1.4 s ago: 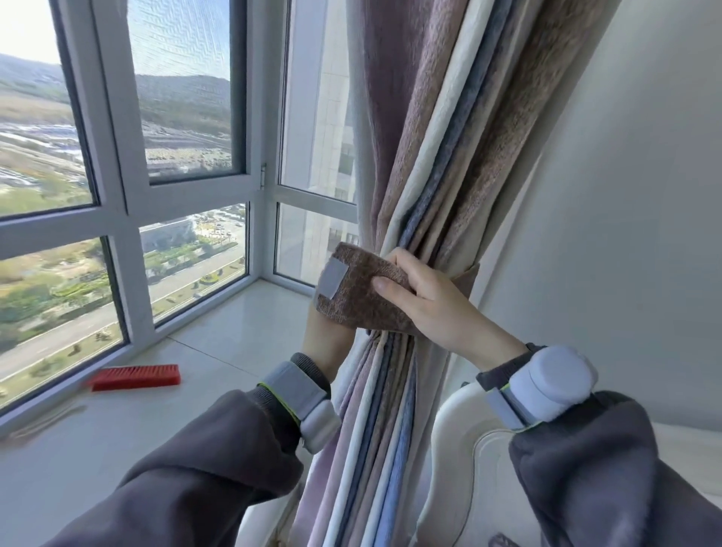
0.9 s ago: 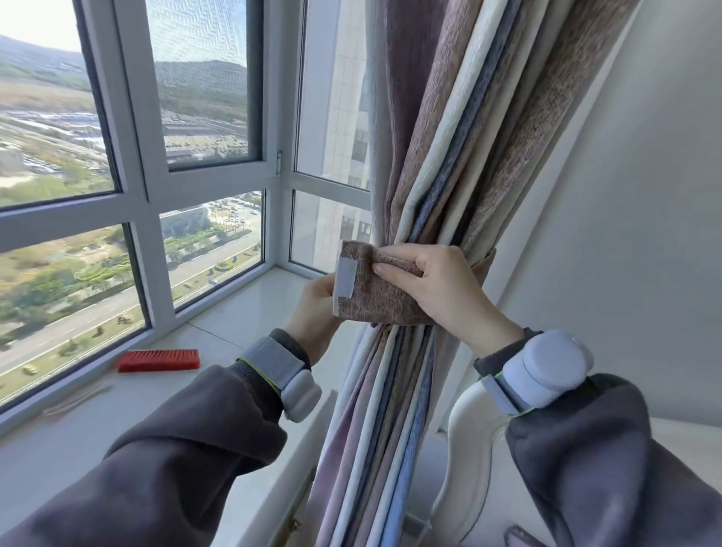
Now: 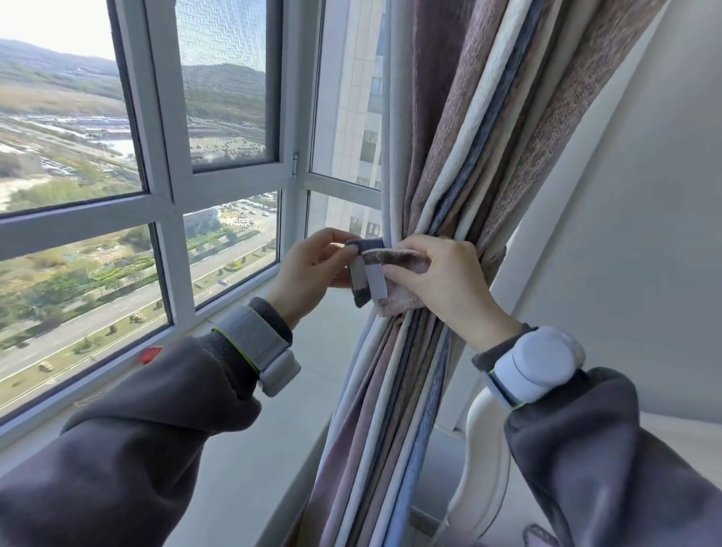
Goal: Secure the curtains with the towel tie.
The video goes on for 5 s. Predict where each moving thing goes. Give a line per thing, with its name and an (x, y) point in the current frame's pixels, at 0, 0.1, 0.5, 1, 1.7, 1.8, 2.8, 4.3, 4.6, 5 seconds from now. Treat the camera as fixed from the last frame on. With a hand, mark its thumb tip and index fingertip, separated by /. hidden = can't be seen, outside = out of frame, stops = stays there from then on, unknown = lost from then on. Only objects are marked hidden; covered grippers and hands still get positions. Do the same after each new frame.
brown and blue fabric curtain tie: (397, 282) (400, 279) (401, 283) (412, 289) (431, 306) (428, 301) (427, 304) (440, 316) stops
left hand: (351, 248)/(358, 245) (351, 249)/(357, 245) (369, 250)/(370, 249) (385, 278)/(385, 260) (408, 313)/(422, 265) (396, 311)/(416, 272) (412, 295)/(428, 296) (418, 319)/(428, 318) (414, 319)/(419, 324) (422, 322)/(421, 336)
right hand: (382, 263)/(391, 259) (392, 257)/(411, 263) (391, 253)/(406, 262) (402, 258)/(404, 268) (390, 255)/(424, 281) (397, 253)/(415, 268) (402, 274)/(424, 277) (427, 285)/(436, 289) (450, 300)/(451, 286) (455, 306)/(449, 291)

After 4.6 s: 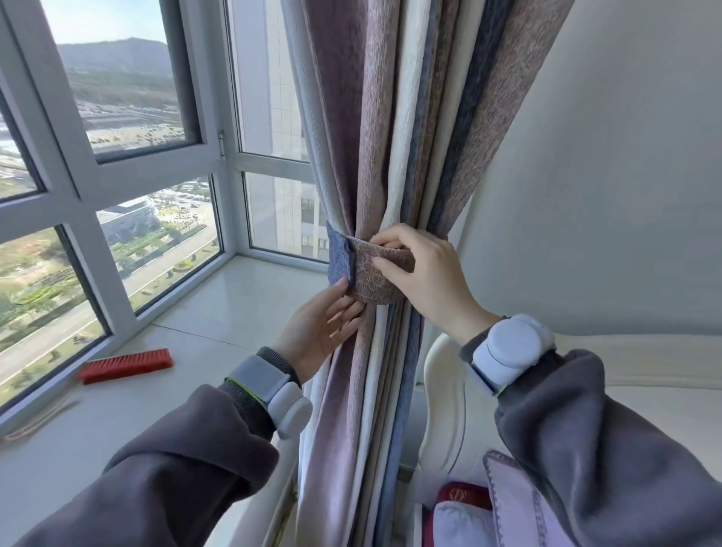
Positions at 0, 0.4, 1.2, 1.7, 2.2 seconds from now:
brown and blue fabric curtain tie: (371, 272) (372, 275) (373, 281) (371, 280) (364, 291)
left hand: (346, 282)/(352, 287) (352, 283)/(355, 298) (374, 260)/(359, 227) (369, 265)/(350, 230) (339, 300)/(303, 246)
right hand: (375, 257)/(374, 244) (379, 262)/(373, 249) (363, 254)/(379, 224) (374, 258)/(392, 233) (400, 303)/(411, 266)

